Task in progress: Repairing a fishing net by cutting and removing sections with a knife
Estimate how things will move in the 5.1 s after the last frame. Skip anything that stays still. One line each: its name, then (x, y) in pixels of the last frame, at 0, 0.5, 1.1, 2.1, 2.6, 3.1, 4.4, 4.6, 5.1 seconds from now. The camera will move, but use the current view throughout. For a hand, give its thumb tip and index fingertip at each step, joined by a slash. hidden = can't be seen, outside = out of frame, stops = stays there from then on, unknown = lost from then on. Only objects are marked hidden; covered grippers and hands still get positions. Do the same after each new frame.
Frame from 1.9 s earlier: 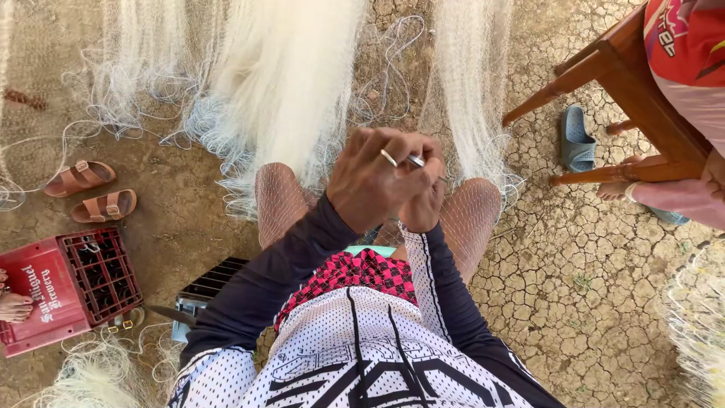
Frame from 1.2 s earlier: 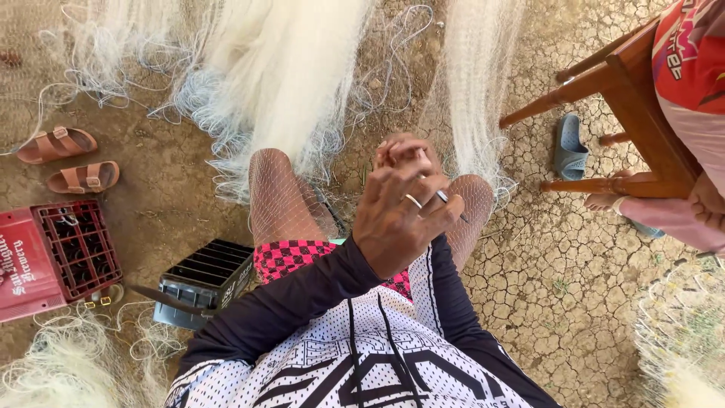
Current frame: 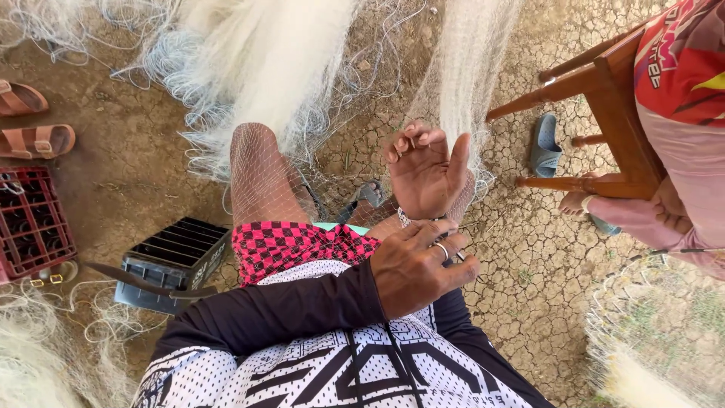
thin dark net-mending tool: (459, 256) (454, 261) (453, 269) (420, 121) (418, 116) (410, 125) hidden hidden hidden
white fishing net: (304, 85) (299, 83) (302, 74) (340, 55) (345, 55) (354, 60) (350, 58) (364, 60) (400, 65)
left hand: (464, 262)/(467, 261) (460, 266)/(463, 265) (460, 279)/(463, 275) (420, 122)/(429, 115) (444, 131)/(454, 128) (422, 134)/(420, 140) (422, 259)/(423, 261) (433, 267)/(433, 267) (415, 270)/(418, 268)
right hand: (466, 143)/(427, 145) (468, 147)/(428, 153) (430, 158)/(422, 150) (439, 130)/(427, 145) (430, 125)/(416, 138) (434, 126)/(423, 138) (439, 153)/(404, 143) (436, 159)/(422, 132) (432, 155)/(402, 139)

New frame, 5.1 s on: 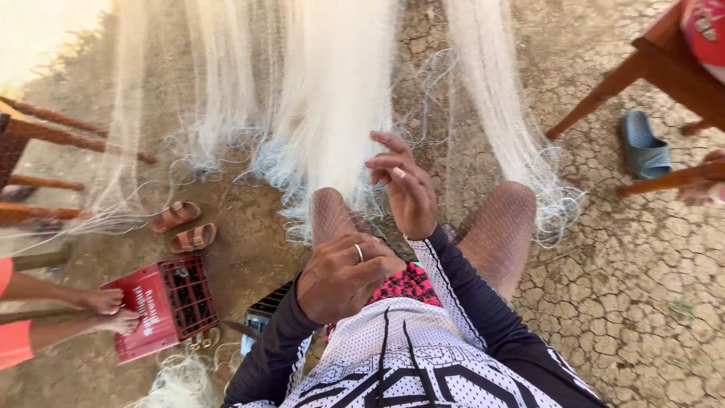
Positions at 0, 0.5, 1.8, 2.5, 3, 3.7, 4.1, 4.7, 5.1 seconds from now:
thin dark net-mending tool: hidden hidden hidden hidden (373, 124) (442, 233) (429, 207) (411, 169) (399, 144)
white fishing net: (346, 111) (347, 113) (353, 104) (350, 107) (379, 94) (368, 99) (339, 110) (336, 110) (353, 106)
left hand: (390, 271)/(397, 271) (381, 277)/(387, 275) (393, 247)/(402, 244) (339, 234)/(345, 214) (375, 131)/(377, 127) (454, 229)/(462, 237) (471, 275)/(480, 270) (473, 307)/(485, 306) (388, 147)/(399, 147)
right hand: (397, 171)/(368, 165) (411, 177)/(388, 178) (407, 145)/(411, 145) (416, 155)/(409, 143) (403, 156)/(403, 137) (447, 151)/(397, 131) (441, 141)/(390, 128) (422, 164)/(400, 152) (422, 164)/(409, 163)

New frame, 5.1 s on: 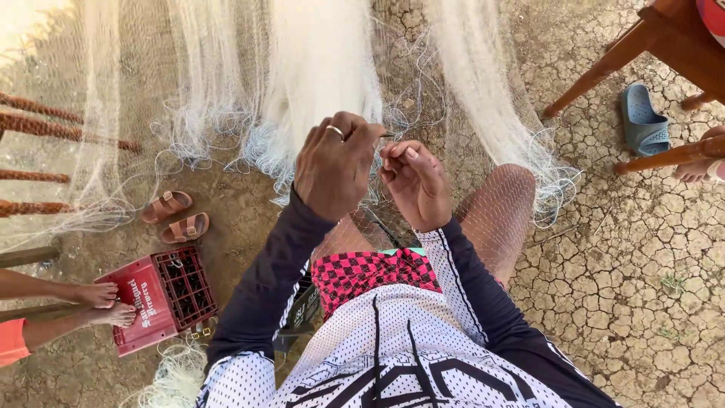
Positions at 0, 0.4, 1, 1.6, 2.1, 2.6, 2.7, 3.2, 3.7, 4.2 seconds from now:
thin dark net-mending tool: (383, 135) (389, 145) (460, 238) (354, 131) (367, 123) (385, 179) (390, 182) (398, 211) (441, 223) hidden
white fishing net: (334, 96) (338, 93) (305, 117) (296, 120) (312, 109) (309, 113) (309, 113) (311, 111) (301, 116) (303, 116)
left hand: (371, 138)/(383, 138) (391, 149)/(401, 131) (478, 244)/(478, 247) (365, 126)/(374, 111) (379, 129)/(377, 132) (406, 168)/(409, 164) (409, 172)/(411, 158) (415, 214)/(412, 185) (457, 222)/(463, 197) (447, 233)/(458, 213)
right hand: (409, 154)/(396, 153) (405, 153)/(393, 152) (402, 153)/(385, 143) (405, 153)/(405, 146) (402, 150)/(401, 143) (400, 144)/(387, 133) (406, 146)/(391, 136) (430, 185)/(398, 143) (411, 146)/(408, 138) (419, 154)/(416, 149)

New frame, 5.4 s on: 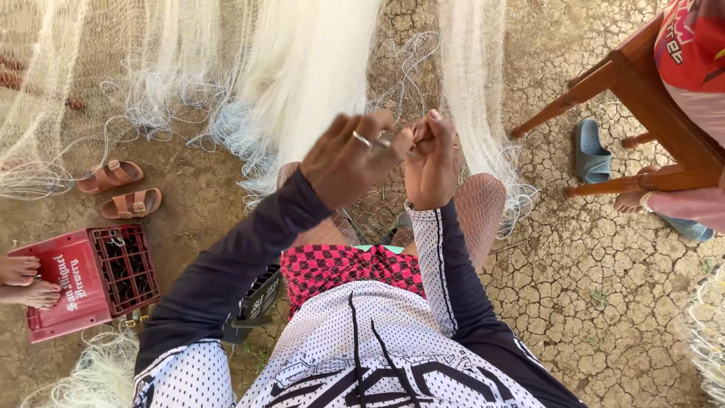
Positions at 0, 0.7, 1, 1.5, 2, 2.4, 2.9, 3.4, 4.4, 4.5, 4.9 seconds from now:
thin dark net-mending tool: (387, 143) (414, 117) (439, 127) (366, 87) (387, 110) (399, 124) (412, 138) (399, 139) (378, 143) (379, 142) (389, 138)
white fishing net: (319, 96) (342, 83) (353, 80) (359, 87) (346, 94) (350, 93) (359, 85) (360, 88) (352, 79) (354, 79) (362, 79)
left hand: (398, 142)/(401, 131) (413, 119)/(419, 103) (427, 125)/(445, 120) (351, 79)/(358, 66) (413, 337)/(431, 336) (438, 280)/(451, 283) (397, 143)/(412, 134) (478, 317)/(488, 330) (395, 132)/(389, 131) (398, 130)/(391, 129) (411, 137)/(399, 136)
right hand: (436, 120)/(428, 128) (430, 125)/(426, 133) (429, 127)/(421, 141) (424, 129)/(418, 148) (425, 139)/(414, 158) (417, 161)/(399, 156) (422, 150)/(405, 147) (438, 146)/(403, 154) (430, 135)/(403, 157) (425, 138)/(400, 158) (403, 149)/(397, 161)

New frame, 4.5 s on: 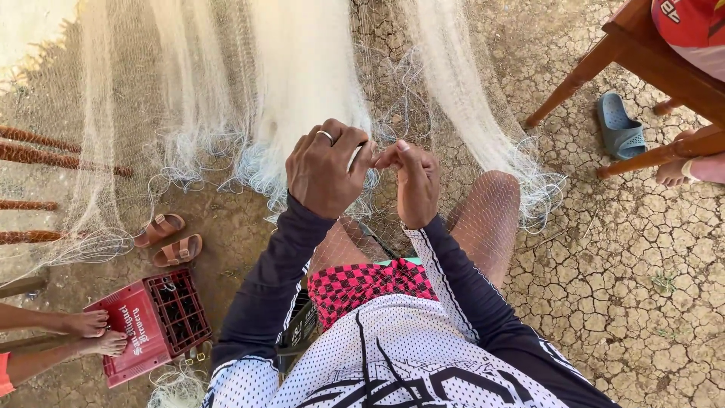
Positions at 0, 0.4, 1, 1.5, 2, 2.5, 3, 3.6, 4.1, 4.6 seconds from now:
thin dark net-mending tool: (355, 156) (361, 151) (396, 148) hidden hidden hidden hidden hidden (342, 118) (363, 131)
white fishing net: (319, 104) (326, 102) (332, 94) (330, 104) (326, 106) (316, 108) (317, 110) (332, 103) (342, 90) (325, 99)
left hand: (370, 142)/(364, 143) (382, 146)/(371, 147) (390, 151)/(405, 134) (442, 290)/(456, 290) (443, 300)/(453, 300) (428, 294)/(437, 291) (403, 278)/(414, 274) (389, 256)/(406, 246) (352, 129)/(354, 121) (409, 154)/(405, 159)
right hand: (400, 143)/(382, 167) (382, 158)/(379, 171) (390, 153)/(377, 170) (412, 148)/(378, 161) (438, 163)/(405, 167) (407, 124)/(415, 138) (376, 121)/(386, 106) (387, 150)/(359, 121) (398, 160)/(367, 117) (435, 165)/(368, 133)

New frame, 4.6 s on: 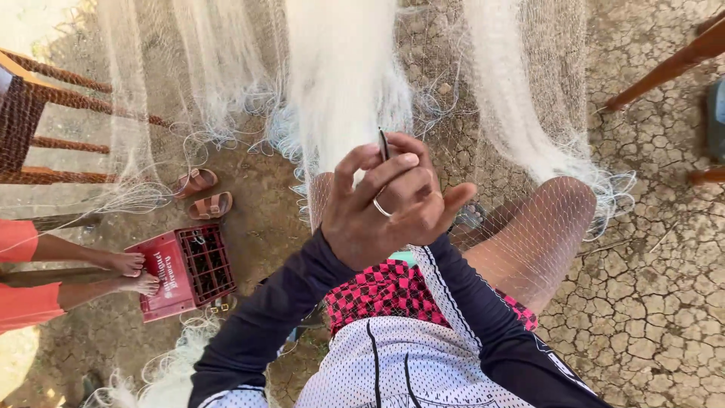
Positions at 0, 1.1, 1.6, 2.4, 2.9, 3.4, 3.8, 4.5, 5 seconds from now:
thin dark net-mending tool: (384, 147) (448, 237) (458, 255) (458, 293) (436, 237) (414, 180) (398, 136) (398, 129) (402, 161)
white fishing net: (349, 96) (326, 108) (326, 109) (344, 99) (345, 101) (351, 102) (358, 92) (370, 79) (366, 85)
left hand: (434, 182)/(429, 187) (449, 259)/(470, 241) (459, 285)/(475, 267) (471, 308)/(481, 296) (460, 304)/(479, 297) (404, 222)/(406, 220) (387, 139)/(394, 134) (403, 130)/(402, 134) (410, 166)/(430, 167)
right hand: (467, 187)/(396, 138) (477, 170)/(403, 119) (477, 157)/(398, 122) (438, 183)/(397, 155) (424, 171)/(410, 162) (427, 149)/(414, 143) (432, 141)/(418, 140) (439, 139)/(425, 139) (432, 145)/(408, 136)

